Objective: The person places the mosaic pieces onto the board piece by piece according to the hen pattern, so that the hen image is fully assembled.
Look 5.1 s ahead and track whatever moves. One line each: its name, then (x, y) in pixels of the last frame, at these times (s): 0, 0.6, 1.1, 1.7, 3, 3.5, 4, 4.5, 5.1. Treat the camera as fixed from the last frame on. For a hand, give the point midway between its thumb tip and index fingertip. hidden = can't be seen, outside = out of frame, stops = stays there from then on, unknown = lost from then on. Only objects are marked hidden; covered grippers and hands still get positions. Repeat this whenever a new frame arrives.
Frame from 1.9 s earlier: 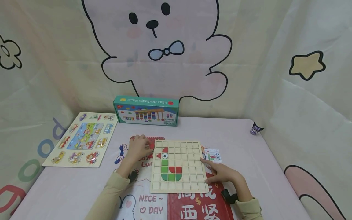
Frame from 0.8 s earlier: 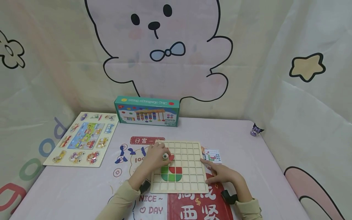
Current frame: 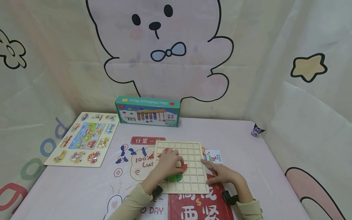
red triangle mosaic piece: (151, 157) (151, 157) (151, 157) (151, 157) (151, 157) (151, 157) (150, 158) (153, 161) (161, 169)
left hand: (186, 170) (188, 172) (188, 173) (182, 167) (154, 158) (154, 157) (152, 158) (156, 162) (163, 169)

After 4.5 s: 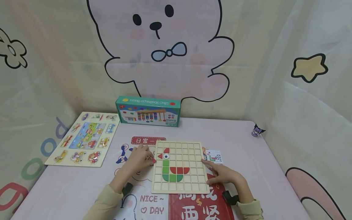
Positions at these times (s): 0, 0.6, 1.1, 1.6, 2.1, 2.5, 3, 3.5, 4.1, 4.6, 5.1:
red triangle mosaic piece: (154, 161) (162, 169) (167, 177) (172, 183) (173, 187) stops
left hand: (156, 162) (164, 169) (170, 178) (175, 185) (176, 188) (176, 190) (173, 186) (154, 176) (130, 169) (121, 163) (119, 162)

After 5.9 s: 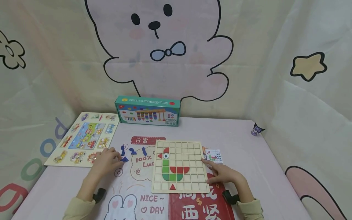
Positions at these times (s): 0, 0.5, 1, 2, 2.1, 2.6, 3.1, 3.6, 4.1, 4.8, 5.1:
blue half-round mosaic piece: (124, 159) (135, 162) (147, 164) (164, 161) (165, 161) (174, 160) (181, 161) (185, 162) stops
left hand: (123, 163) (135, 166) (147, 166) (165, 164) (166, 164) (175, 163) (183, 164) (186, 165) (188, 166) (187, 164) (183, 162)

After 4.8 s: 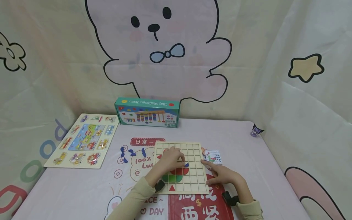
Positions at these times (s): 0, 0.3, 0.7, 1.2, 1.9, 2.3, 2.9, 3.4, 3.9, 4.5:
blue half-round mosaic piece: (122, 149) (122, 149) (122, 149) (122, 149) (122, 149) (122, 149) (121, 149) (123, 148) (130, 150) (143, 152)
left hand: (187, 165) (182, 163) (171, 161) (156, 158) (134, 153) (126, 150) (122, 150) (123, 150) (130, 152) (144, 156)

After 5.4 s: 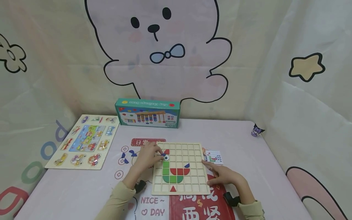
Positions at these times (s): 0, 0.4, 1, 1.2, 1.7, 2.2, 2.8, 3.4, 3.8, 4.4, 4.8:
blue half-round mosaic piece: (163, 155) (169, 156) (179, 156) (182, 157) (189, 157) (193, 157) stops
left hand: (165, 157) (171, 158) (181, 158) (184, 158) (190, 159) (194, 159) (195, 161) (191, 159) (185, 160) (169, 160) (157, 159)

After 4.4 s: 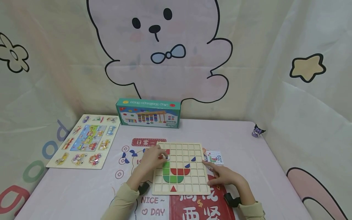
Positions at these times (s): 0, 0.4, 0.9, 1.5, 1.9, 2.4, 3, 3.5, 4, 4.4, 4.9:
blue half-round mosaic piece: (124, 155) (124, 155) (124, 155) (124, 155) (124, 153) (130, 152) (145, 155) (156, 159) (165, 160) (173, 161) (180, 163)
left hand: (169, 160) (157, 159) (141, 157) (125, 155) (124, 155) (128, 154) (144, 158) (156, 161) (166, 162) (174, 163) (181, 165)

